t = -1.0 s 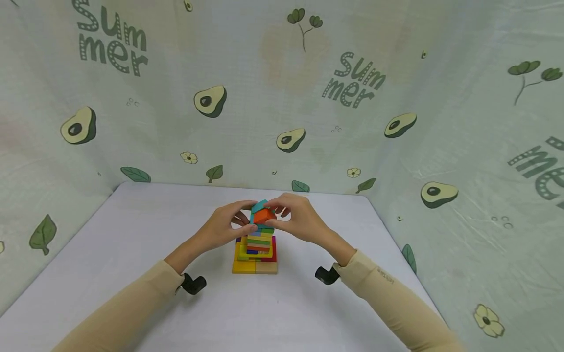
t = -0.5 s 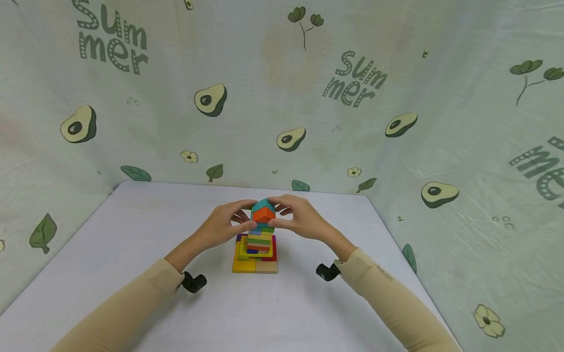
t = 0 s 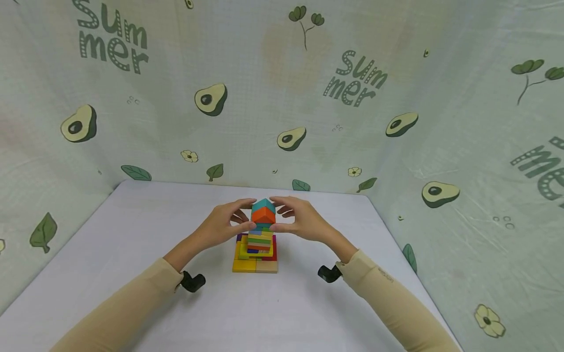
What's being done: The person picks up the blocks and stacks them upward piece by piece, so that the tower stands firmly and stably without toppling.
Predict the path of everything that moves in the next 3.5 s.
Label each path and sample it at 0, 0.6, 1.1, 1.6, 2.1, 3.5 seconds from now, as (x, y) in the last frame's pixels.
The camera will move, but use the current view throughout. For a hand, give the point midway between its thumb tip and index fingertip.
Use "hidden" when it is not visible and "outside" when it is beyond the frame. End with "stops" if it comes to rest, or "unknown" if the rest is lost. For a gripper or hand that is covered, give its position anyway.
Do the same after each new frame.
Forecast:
left hand: (257, 216) (257, 220) (257, 220) (255, 222) (252, 227) (251, 234)
right hand: (270, 216) (270, 219) (270, 219) (269, 221) (271, 232) (268, 237)

